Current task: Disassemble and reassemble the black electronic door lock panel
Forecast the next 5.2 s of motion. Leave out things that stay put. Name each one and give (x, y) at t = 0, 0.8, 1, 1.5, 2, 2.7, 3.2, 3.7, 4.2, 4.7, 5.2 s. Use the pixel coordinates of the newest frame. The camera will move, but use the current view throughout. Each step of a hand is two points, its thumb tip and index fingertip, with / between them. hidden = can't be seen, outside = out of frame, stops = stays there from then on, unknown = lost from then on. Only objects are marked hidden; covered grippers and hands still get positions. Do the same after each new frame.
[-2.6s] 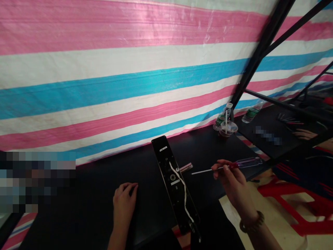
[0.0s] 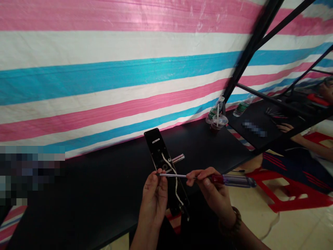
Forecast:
screwdriver with purple and red handle: (211, 178) (234, 181) (216, 189) (211, 193) (206, 193) (198, 200) (204, 191) (206, 192) (204, 195) (203, 194) (218, 171)
left hand: (158, 175)/(154, 173) (171, 179)/(159, 167) (175, 183)/(160, 169) (174, 184)/(161, 170) (174, 184)/(162, 171) (168, 183)/(162, 171) (168, 183)/(162, 171) (168, 183)/(163, 171) (166, 184)/(162, 172) (167, 184)/(163, 172) (131, 179)/(129, 174)
right hand: (204, 179)/(201, 180) (218, 180)/(213, 180) (204, 187)/(199, 187) (199, 191)/(195, 192) (192, 193)/(190, 190) (187, 197)/(183, 191) (189, 188)/(185, 189) (191, 188)/(186, 192) (187, 192)/(185, 192) (187, 189)/(184, 191) (209, 170)/(204, 172)

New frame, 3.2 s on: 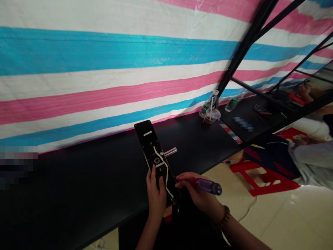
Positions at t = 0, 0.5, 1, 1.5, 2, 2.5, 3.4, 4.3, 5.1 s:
screwdriver with purple and red handle: (197, 183) (199, 184) (196, 187) (195, 187) (210, 164) (208, 164) (206, 166) (204, 164) hidden
left hand: (160, 177)/(154, 165) (160, 177)/(154, 165) (157, 178)/(153, 166) (158, 178)/(154, 166) (120, 174)/(117, 170) (117, 172)/(118, 172) (155, 177)/(153, 179) (155, 188)/(153, 190) (163, 209)/(156, 210)
right hand: (182, 181)/(178, 182) (183, 181)/(178, 185) (179, 185)/(177, 185) (179, 182)/(176, 184) (201, 163)/(196, 164) (198, 163)/(191, 164) (193, 169)/(187, 169) (196, 166)/(189, 174) unknown

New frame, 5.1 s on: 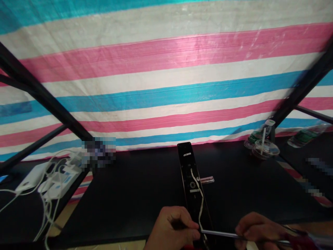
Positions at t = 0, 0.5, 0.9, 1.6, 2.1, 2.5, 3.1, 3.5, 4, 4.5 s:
screwdriver with purple and red handle: hidden hidden (226, 151) (207, 140) (196, 133) (193, 134) (194, 132) (199, 133) (196, 132) (202, 132)
left hand: (201, 239)/(193, 236) (195, 214)/(191, 211) (187, 187)/(184, 176) (188, 190)/(185, 177) stops

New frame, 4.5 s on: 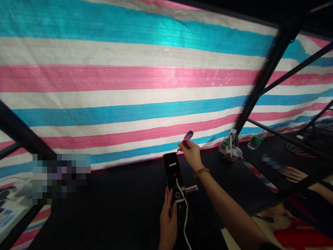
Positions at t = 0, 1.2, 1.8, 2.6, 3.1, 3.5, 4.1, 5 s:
screwdriver with purple and red handle: (185, 142) (203, 183) stops
right hand: (180, 144)/(181, 146) (202, 181)/(201, 182) (187, 177)/(186, 169) (175, 167)/(172, 165) (175, 165)/(175, 159) (175, 166)/(174, 159) (175, 167)/(174, 159) (178, 168)/(175, 162)

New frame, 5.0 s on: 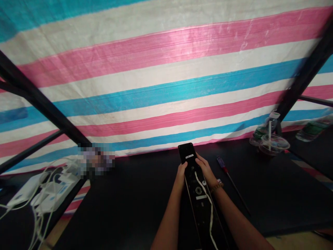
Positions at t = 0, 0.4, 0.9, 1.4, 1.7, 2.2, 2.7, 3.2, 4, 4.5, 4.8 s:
black door lock panel with white cable: (200, 196) (200, 193) (199, 189) (199, 189) (199, 192) (200, 193) (200, 194) (200, 190) stops
left hand: (187, 162)/(190, 163) (186, 159)/(185, 156) (185, 158)/(181, 154) (185, 158)/(182, 154) (188, 160)/(181, 152) (188, 161)/(178, 151) (187, 160)/(180, 151) (181, 157)/(183, 153) stops

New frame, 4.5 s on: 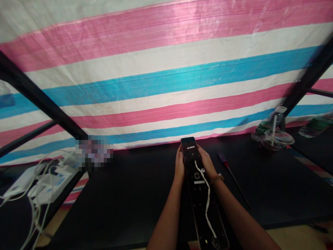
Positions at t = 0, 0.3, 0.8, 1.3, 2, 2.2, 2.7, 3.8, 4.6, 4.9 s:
left hand: (181, 150)/(182, 145) (182, 150)/(182, 147) (182, 149)/(185, 149) (184, 150)/(188, 152) (185, 151)/(187, 151) (185, 150)/(184, 150) (185, 151)/(188, 152) (183, 150)/(186, 149) stops
right hand: (198, 148)/(194, 144) (198, 148)/(194, 145) (197, 149)/(193, 146) (198, 149)/(193, 148) (198, 149)/(193, 150) (197, 148)/(193, 150) (197, 148)/(192, 151) (197, 149)/(193, 145) (197, 149)/(194, 148) (197, 149)/(194, 148)

